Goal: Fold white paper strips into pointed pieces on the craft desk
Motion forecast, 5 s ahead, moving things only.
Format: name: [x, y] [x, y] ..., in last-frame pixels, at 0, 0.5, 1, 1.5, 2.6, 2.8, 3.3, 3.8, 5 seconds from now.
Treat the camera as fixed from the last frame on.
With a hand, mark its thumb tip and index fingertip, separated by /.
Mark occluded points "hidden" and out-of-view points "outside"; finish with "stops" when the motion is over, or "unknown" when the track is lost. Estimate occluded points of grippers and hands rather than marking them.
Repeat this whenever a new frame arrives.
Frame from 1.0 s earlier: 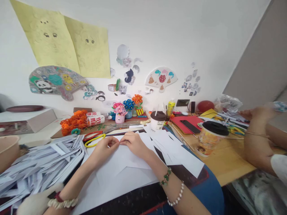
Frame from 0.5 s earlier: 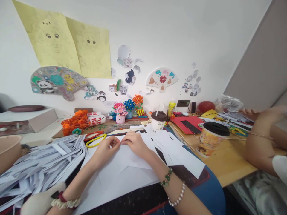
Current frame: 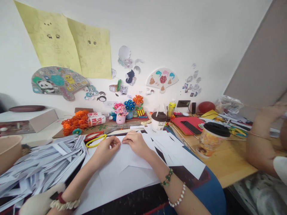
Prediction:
white paper piece: [123, 155] [124, 153] [131, 149] [126, 151] [122, 160] [122, 159] [124, 157] [128, 150] [130, 139]
left hand: [120, 144]/[120, 146] [119, 143]/[118, 146] [114, 142]/[113, 146] [114, 140]/[114, 142] [120, 145]/[121, 147] [121, 145]/[121, 148] [120, 145]/[121, 147] [117, 143]/[117, 145] [117, 139]/[119, 136]
right hand: [122, 141]/[122, 145] [125, 139]/[125, 142] [134, 131]/[133, 135] [130, 136]/[129, 140] [122, 141]/[122, 147] [122, 142]/[122, 147] [124, 139]/[124, 145] [131, 134]/[130, 138] [139, 124]/[138, 124]

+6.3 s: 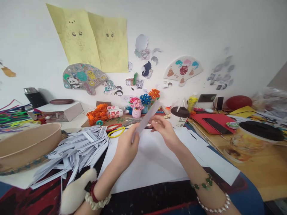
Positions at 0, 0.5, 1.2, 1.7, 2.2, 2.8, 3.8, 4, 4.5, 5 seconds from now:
white paper piece: [146, 119] [141, 157] [139, 161] [138, 161] [138, 161] [139, 161] [142, 159] [142, 159] [146, 157] [148, 155]
left hand: [137, 133]/[144, 125] [135, 135]/[134, 136] [139, 135]/[141, 137] [140, 136]/[140, 138] [139, 137]/[140, 139] [140, 137]/[141, 139] [137, 135]/[138, 138] [137, 135]/[137, 138] [136, 136]/[136, 139] [133, 134]/[133, 138]
right hand: [152, 121]/[151, 120] [164, 115]/[161, 115] [145, 135]/[145, 137] [144, 135]/[144, 138] [142, 137]/[143, 137] [143, 135]/[144, 138] [147, 130]/[147, 134] [148, 129]/[148, 133] [152, 127]/[152, 130] [156, 125]/[155, 128]

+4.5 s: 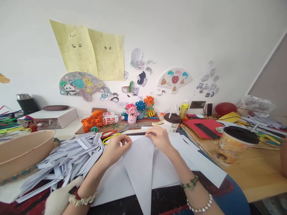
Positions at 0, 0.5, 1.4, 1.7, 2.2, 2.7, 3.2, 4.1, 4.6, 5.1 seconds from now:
white paper piece: [140, 164] [143, 161] [131, 160] [131, 162] [130, 161] [131, 162] [131, 164] [129, 164] stops
left hand: [130, 142]/[130, 145] [128, 141]/[128, 144] [129, 138]/[129, 136] [129, 140]/[130, 143] [131, 138]/[131, 138] [133, 139]/[131, 142] [133, 147]/[133, 150] [131, 144]/[129, 147] [131, 143]/[130, 146] [129, 141]/[128, 143]
right hand: [147, 133]/[146, 137] [150, 132]/[149, 134] [144, 136]/[142, 137] [141, 138]/[139, 136] [139, 136]/[138, 137] [142, 138]/[141, 137] [138, 147]/[137, 147] [140, 145]/[140, 145] stops

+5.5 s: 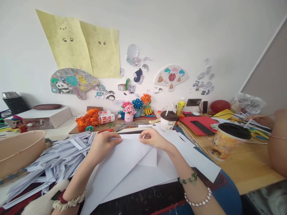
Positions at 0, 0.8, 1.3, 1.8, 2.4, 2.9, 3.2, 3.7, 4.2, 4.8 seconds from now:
white paper piece: [122, 161] [115, 159] [113, 158] [107, 151] [120, 141] [122, 134] [126, 130] [131, 137] [133, 140] [133, 140]
left hand: [123, 139]/[121, 141] [115, 136]/[113, 137] [112, 136]/[110, 137] [103, 131]/[100, 132] [110, 127]/[108, 128] [119, 131]/[116, 126] [120, 129]/[122, 125] [128, 137]/[128, 138] [131, 138]/[130, 141] [131, 140]/[130, 142]
right hand: [140, 141]/[140, 142] [144, 139]/[145, 139] [145, 138]/[146, 139] [145, 135]/[146, 136] [140, 131]/[146, 119] [120, 164]/[121, 132] [136, 137]/[127, 130] [133, 138]/[131, 130] [133, 138]/[132, 139] [133, 138]/[133, 140]

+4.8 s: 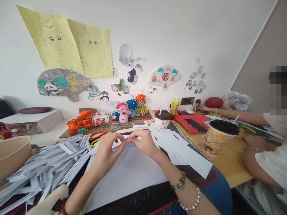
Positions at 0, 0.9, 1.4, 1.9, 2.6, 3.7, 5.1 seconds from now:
white paper piece: [126, 142] [130, 140] [134, 138] [127, 137] [126, 142] [125, 143] [121, 141]
left hand: [123, 142]/[123, 144] [120, 141]/[119, 143] [115, 138]/[114, 139] [102, 130]/[101, 131] [120, 140]/[121, 141] [120, 142]/[123, 145] [109, 135]/[113, 137]
right hand: [126, 140]/[126, 142] [138, 128]/[137, 130] [151, 119]/[150, 120] [146, 122]/[145, 122] [130, 137]/[127, 135] [126, 141]/[126, 143] [132, 139]/[130, 141]

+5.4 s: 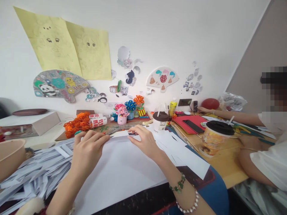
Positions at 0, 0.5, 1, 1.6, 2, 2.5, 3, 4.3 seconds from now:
white paper piece: [119, 140] [122, 144] [123, 143] [122, 143] [123, 144] [123, 144] [123, 144] [119, 138]
left hand: [105, 137]/[109, 139] [115, 144]/[121, 147] [110, 141]/[116, 142] [114, 143]/[120, 146] [115, 145]/[121, 148] [114, 145]/[121, 148] [113, 143]/[120, 146] [100, 136]/[105, 137]
right hand: [130, 137]/[129, 134] [123, 144]/[124, 146] [128, 139]/[128, 142] [125, 144]/[125, 145] [125, 146]/[124, 147] [127, 145]/[125, 146] [127, 145]/[126, 146] [134, 137]/[134, 138]

